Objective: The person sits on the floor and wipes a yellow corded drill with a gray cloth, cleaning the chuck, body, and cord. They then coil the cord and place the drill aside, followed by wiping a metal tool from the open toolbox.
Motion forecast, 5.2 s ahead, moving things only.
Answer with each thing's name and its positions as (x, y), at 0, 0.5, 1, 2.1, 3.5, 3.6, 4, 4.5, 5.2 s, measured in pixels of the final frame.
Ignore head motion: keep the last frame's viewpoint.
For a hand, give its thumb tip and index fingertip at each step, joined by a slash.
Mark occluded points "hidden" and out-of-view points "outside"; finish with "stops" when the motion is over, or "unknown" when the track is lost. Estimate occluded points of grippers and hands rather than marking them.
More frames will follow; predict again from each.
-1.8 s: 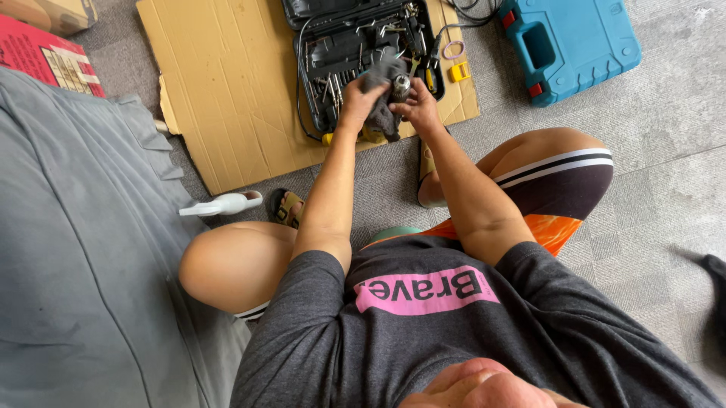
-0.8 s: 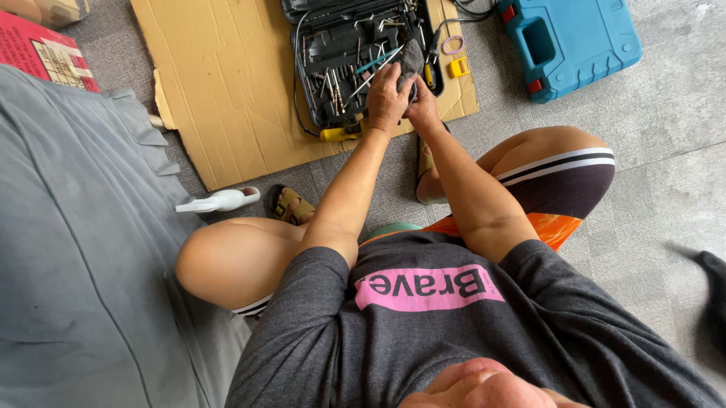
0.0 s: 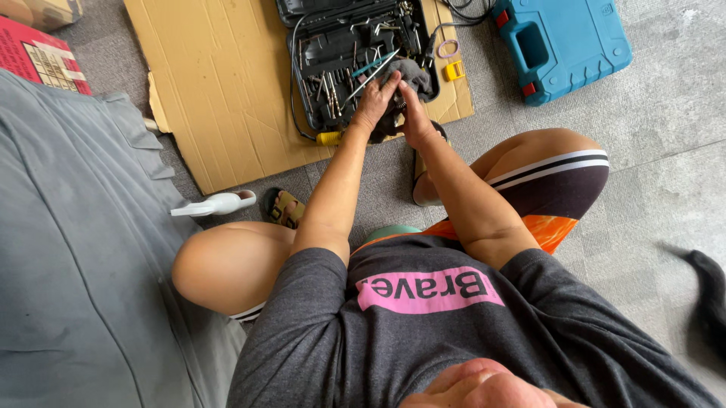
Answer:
yellow corded drill: (397, 104) (392, 108) (397, 102) (395, 111) (390, 112) (391, 109) (385, 117) (370, 105) (381, 89)
gray cloth: (408, 82) (383, 101) (405, 73) (382, 100) (353, 87) (379, 106) (368, 107) (325, 82) (337, 62)
left hand: (400, 71)/(400, 69) (393, 79)/(389, 82) (382, 73)/(390, 78) (379, 108)/(372, 101) (355, 104)/(365, 107) (363, 112)/(366, 111) (370, 116)/(369, 115) (323, 102)/(317, 95) (320, 89)/(323, 68)
right hand: (405, 82)/(398, 80) (403, 86)/(415, 78) (406, 81)/(420, 77) (385, 119)/(390, 101) (382, 122)/(388, 97) (382, 125)/(390, 90) (377, 118)/(385, 100) (396, 77)/(400, 67) (433, 51)/(422, 48)

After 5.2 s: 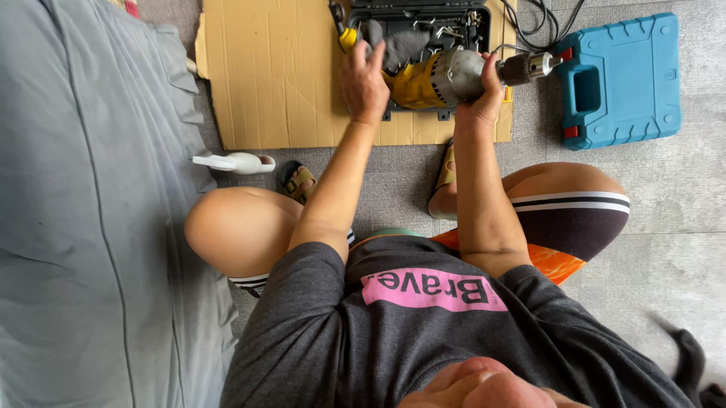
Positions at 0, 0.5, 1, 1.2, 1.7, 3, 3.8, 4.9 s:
yellow corded drill: (433, 83) (437, 82) (434, 83) (425, 82) (424, 85) (465, 57) (445, 93) (429, 92)
gray cloth: (399, 45) (399, 50) (409, 57) (384, 31) (331, 57) (422, 24) (469, 40) (444, 38)
left hand: (375, 68)/(384, 47) (389, 67)/(389, 52) (381, 62)/(381, 52) (356, 41)/(358, 34) (332, 42)/(323, 39) (458, 77)/(436, 47) (447, 57)/(458, 46) (429, 63)/(430, 63)
right hand: (497, 58)/(485, 54) (505, 61)/(486, 59) (498, 58)/(481, 58) (492, 59)/(477, 59) (491, 61)/(475, 62) (505, 56)/(469, 39) (487, 51)/(444, 51) (448, 72)/(410, 70)

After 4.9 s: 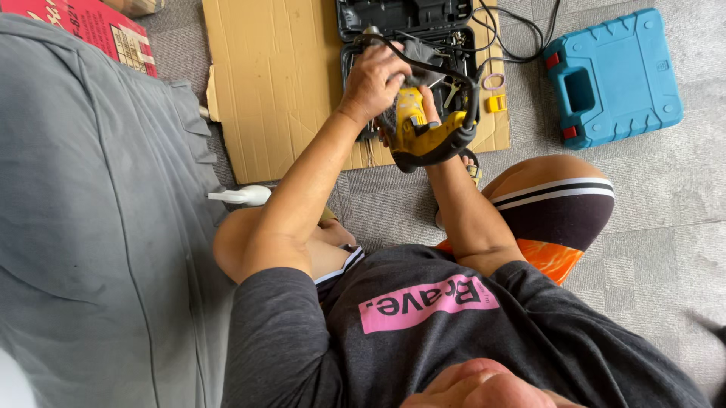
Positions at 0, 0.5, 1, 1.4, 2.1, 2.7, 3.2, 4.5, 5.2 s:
yellow corded drill: (411, 110) (409, 114) (414, 111) (415, 101) (414, 95) (413, 101) (415, 102) (416, 89) (418, 91)
gray cloth: (417, 61) (412, 73) (426, 115) (437, 113) (452, 109) (427, 119) (431, 127) (435, 109) (430, 111)
left hand: (407, 85)/(408, 84) (403, 89)/(418, 72) (411, 103)/(428, 101) (426, 110)/(437, 100) (451, 114)/(457, 95) (426, 128)/(428, 114) (436, 121)/(445, 109) (421, 127)/(427, 109) (413, 122)/(419, 108)
right hand: (426, 90)/(391, 93) (424, 91)/(391, 87) (432, 89)/(406, 91) (438, 86)/(415, 90) (447, 90)/(430, 79) (435, 85)/(412, 96) (443, 82)/(420, 75) (448, 77)/(417, 78) (447, 73)/(415, 74)

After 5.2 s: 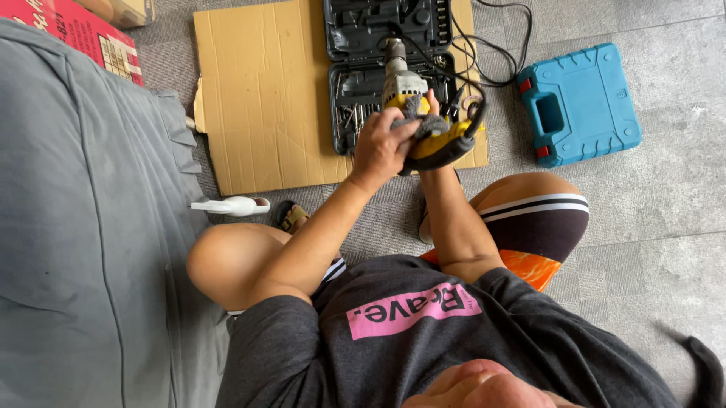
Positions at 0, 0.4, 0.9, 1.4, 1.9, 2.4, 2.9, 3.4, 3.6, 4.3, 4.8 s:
yellow corded drill: (408, 107) (407, 114) (406, 99) (407, 103) (401, 99) (409, 99) (405, 124) (414, 94) (407, 89) (404, 90) (412, 85)
gray cloth: (420, 122) (419, 98) (420, 102) (416, 116) (405, 106) (400, 73) (421, 105) (296, 142) (356, 96) (364, 54) (361, 99)
left hand: (403, 132)/(409, 119) (393, 118)/(409, 106) (413, 109)/(417, 107) (398, 121)/(406, 114) (394, 116)/(399, 101) (395, 96)/(391, 73) (406, 93)/(411, 86) (289, 107)/(290, 109) (348, 128)/(337, 86) (352, 76)/(350, 44) (338, 101)/(374, 100)
right hand: (435, 91)/(406, 91) (423, 92)/(408, 82) (432, 69)/(397, 72) (432, 72)/(395, 86) (425, 75)/(388, 87) (435, 72)/(403, 62) (423, 81)/(396, 81) (439, 69)/(418, 63) (429, 68)/(413, 61) (425, 68)/(412, 60) (435, 66)/(423, 58)

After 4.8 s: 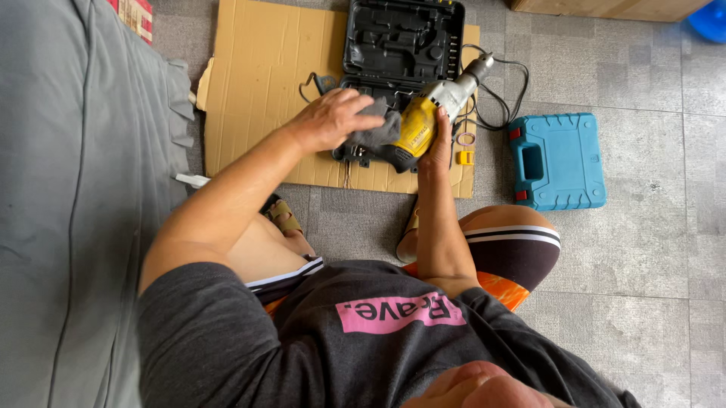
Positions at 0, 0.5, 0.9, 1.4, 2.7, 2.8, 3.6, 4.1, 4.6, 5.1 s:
yellow corded drill: (419, 124) (413, 127) (417, 126) (410, 127) (401, 135) (399, 138) (385, 139) (383, 143) (382, 144) (381, 149)
gray cloth: (374, 122) (365, 121) (398, 120) (387, 120) (401, 104) (390, 131) (400, 76) (403, 71) (401, 79) (408, 89)
left hand: (354, 119)/(387, 126) (361, 121)/(378, 106) (388, 117)/(399, 116) (394, 135)/(390, 131) (402, 116)/(393, 95) (392, 134)/(386, 115) (393, 76)/(385, 62) (393, 69)/(388, 53) (401, 87)/(393, 76) (399, 91)/(406, 83)
right hand: (443, 111)/(432, 104) (437, 112)/(432, 104) (438, 112)/(432, 104) (431, 110)/(434, 101) (416, 119)/(424, 107) (417, 118)/(424, 108) (397, 125)/(401, 111) (392, 127)/(399, 111) (393, 126)/(400, 111) (390, 131)/(398, 118)

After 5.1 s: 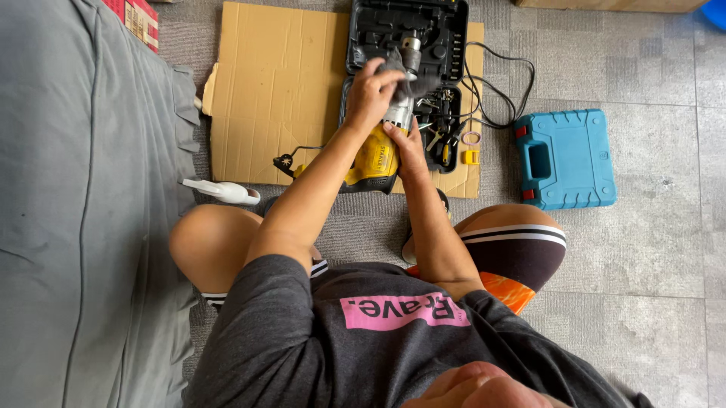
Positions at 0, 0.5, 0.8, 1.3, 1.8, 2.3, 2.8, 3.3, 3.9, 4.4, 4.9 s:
gray cloth: (406, 82) (412, 86) (416, 87) (421, 79) (402, 92) (378, 75) (405, 77) (408, 94) (421, 119) (424, 102) (417, 115)
left hand: (397, 85)/(404, 77) (408, 100)/(410, 91) (410, 94)/(410, 87) (414, 88)/(415, 84) (402, 85)/(392, 73) (391, 81)/(383, 71) (394, 93)/(394, 75) (403, 92)/(405, 85) (409, 112)/(413, 113) (417, 104)/(415, 95) (406, 114)/(411, 107)

